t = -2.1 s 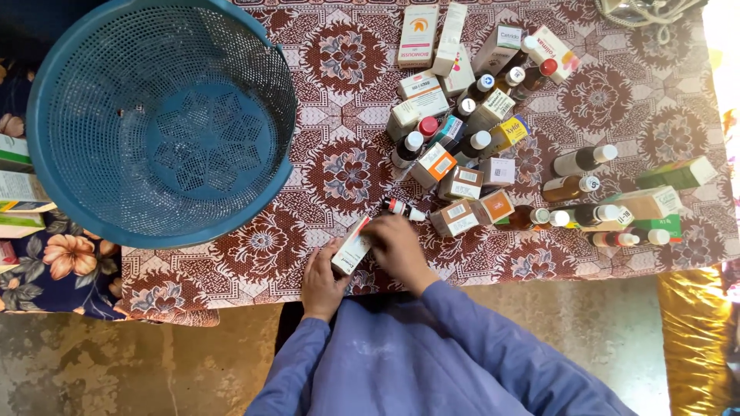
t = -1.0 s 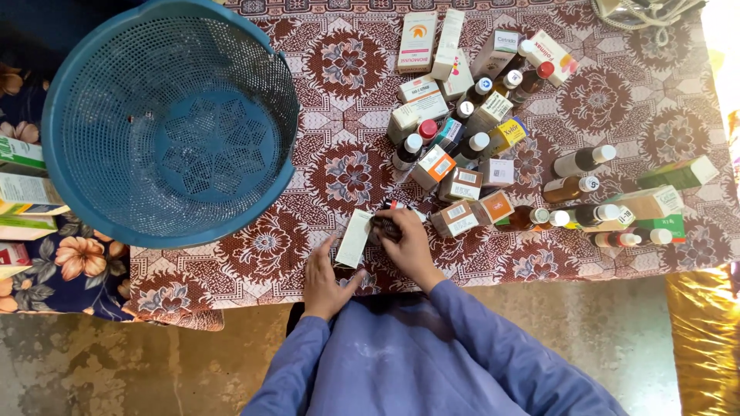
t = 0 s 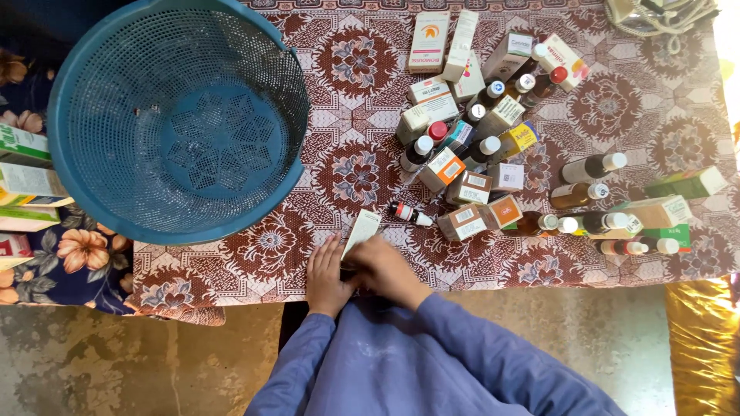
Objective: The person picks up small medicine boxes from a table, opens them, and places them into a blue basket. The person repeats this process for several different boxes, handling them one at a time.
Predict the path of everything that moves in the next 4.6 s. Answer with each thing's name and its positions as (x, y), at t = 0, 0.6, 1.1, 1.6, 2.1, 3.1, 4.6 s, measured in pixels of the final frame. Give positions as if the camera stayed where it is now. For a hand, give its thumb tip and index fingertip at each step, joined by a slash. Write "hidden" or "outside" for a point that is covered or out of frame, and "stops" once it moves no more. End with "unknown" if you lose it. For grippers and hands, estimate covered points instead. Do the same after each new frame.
white medicine box with red and blue stripe: (361, 237) (361, 235) (361, 232) (367, 255) (366, 251) (369, 249) (360, 256)
dark wiping cloth: (351, 268) (352, 270) (377, 235) (386, 236) (388, 231) (391, 236) (378, 245)
right hand: (354, 275)/(346, 258) (356, 274)/(345, 260) (356, 264)/(344, 251) (388, 241)/(381, 226) (382, 235)/(379, 224) (383, 241)/(379, 232) (367, 263)/(367, 247)

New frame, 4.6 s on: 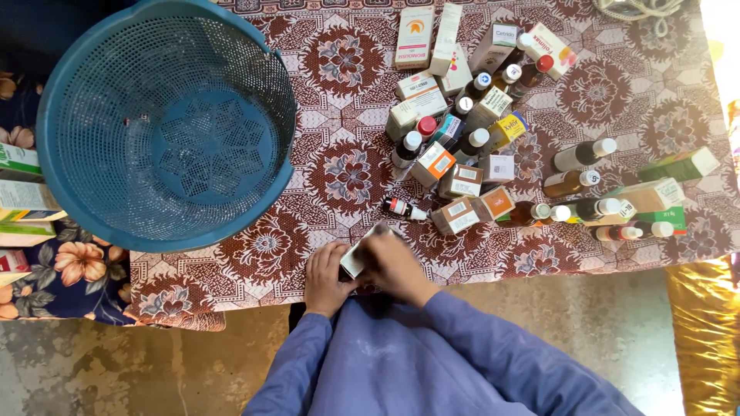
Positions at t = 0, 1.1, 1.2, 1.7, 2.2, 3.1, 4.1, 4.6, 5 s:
dark wiping cloth: (373, 245) (364, 251) (372, 239) (377, 243) (392, 245) (391, 240) (362, 240) (365, 252) (373, 272)
left hand: (367, 278)/(344, 247) (343, 274)/(340, 256) (346, 270)/(337, 257) (353, 273)/(346, 251) (380, 261)/(367, 233) (366, 240)/(362, 223) (377, 280)/(347, 225) stops
right hand: (363, 263)/(362, 247) (358, 259)/(360, 248) (352, 272)/(347, 259) (367, 247)/(368, 235) (382, 252)/(385, 233) (386, 246)/(385, 229) (359, 252)/(355, 240) (366, 263)/(360, 247) (371, 274)/(363, 264)

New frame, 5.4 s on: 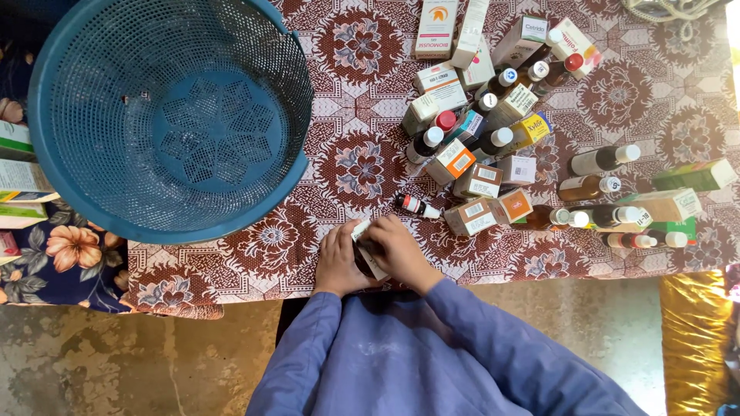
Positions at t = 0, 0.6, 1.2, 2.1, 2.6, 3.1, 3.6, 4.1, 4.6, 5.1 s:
white medicine box with red and blue stripe: (367, 247) (367, 248) (364, 244) (362, 231) (362, 231) (359, 232) (360, 233) (361, 229) (361, 230) (358, 239)
dark wiping cloth: (371, 244) (372, 245) (373, 248) (376, 253) (380, 258) (363, 228) (363, 221) (376, 249) (382, 254) (356, 220)
left hand: (384, 278)/(357, 222) (384, 275)/(355, 220) (386, 277)/(355, 219) (384, 266)/(340, 208) stops
right hand: (368, 251)/(364, 238) (370, 251)/(363, 239) (372, 253)/(365, 242) (375, 256)/(371, 247) (378, 263)/(372, 251) (360, 234)/(358, 223) (361, 229)/(356, 216) (374, 256)/(368, 243) (380, 259)/(372, 245) (355, 227)/(352, 213)

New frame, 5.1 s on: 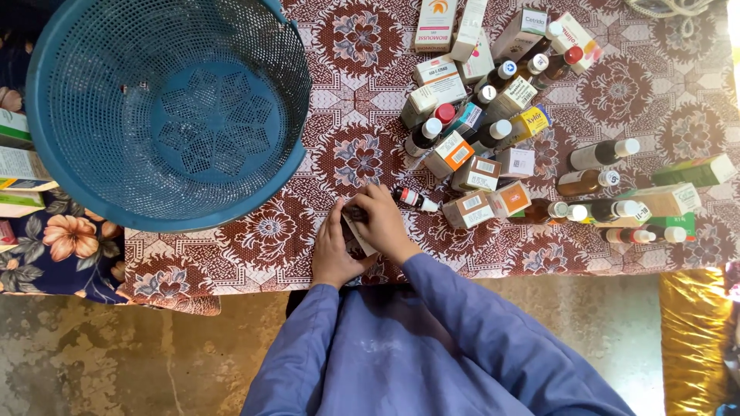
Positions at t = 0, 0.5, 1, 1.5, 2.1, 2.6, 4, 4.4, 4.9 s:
white medicine box with red and blue stripe: (357, 231) (357, 224) (360, 225) (357, 230) (359, 237) (360, 228) (350, 245) (330, 294) (137, 313)
dark wiping cloth: (355, 213) (365, 223) (380, 251) (367, 233) (355, 215) (373, 235) (380, 210) (378, 236) (378, 236)
left hand: (378, 255)/(339, 200) (380, 256)/(333, 199) (378, 256)/(342, 203) (378, 258)/(342, 205) (380, 260)/(342, 205) (380, 258)/(343, 204) (373, 274)/(324, 216) (346, 318)/(307, 266) (129, 343)/(108, 322)
right hand: (354, 219)/(352, 205) (362, 231)/(360, 218) (376, 259)/(377, 245) (365, 241)/(367, 224) (356, 223)/(356, 205) (371, 241)/(374, 228) (374, 252)/(376, 217) (329, 301)/(319, 254) (157, 331)/(131, 305)

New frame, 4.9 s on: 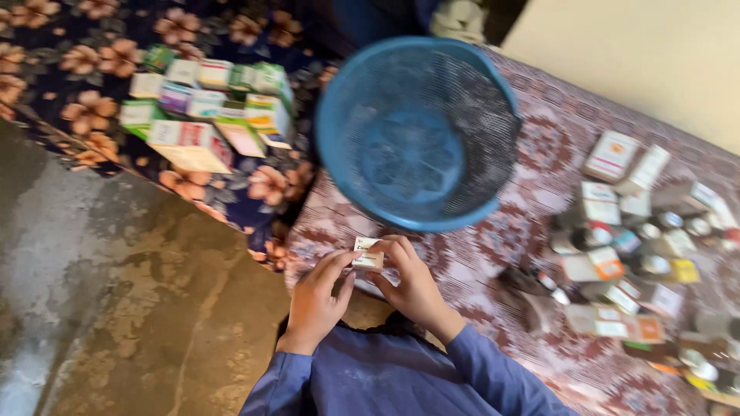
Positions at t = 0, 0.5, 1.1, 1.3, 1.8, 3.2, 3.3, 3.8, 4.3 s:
white medicine box with red and blue stripe: (368, 254) (250, 166) (251, 157) (251, 157) (251, 157) hidden hidden hidden hidden
left hand: (355, 273)/(357, 250) (255, 213)/(233, 165) (254, 212)/(237, 162) (261, 215)/(257, 163) (384, 275)/(411, 225) (637, 363)/(692, 337) (660, 364)/(717, 338) outside outside
right hand: (372, 275)/(373, 246) (256, 180)/(254, 157) (257, 184)/(251, 171) (271, 203)/(271, 171) (401, 278)/(431, 235) (634, 368)/(689, 342) (659, 368)/(714, 342) outside outside

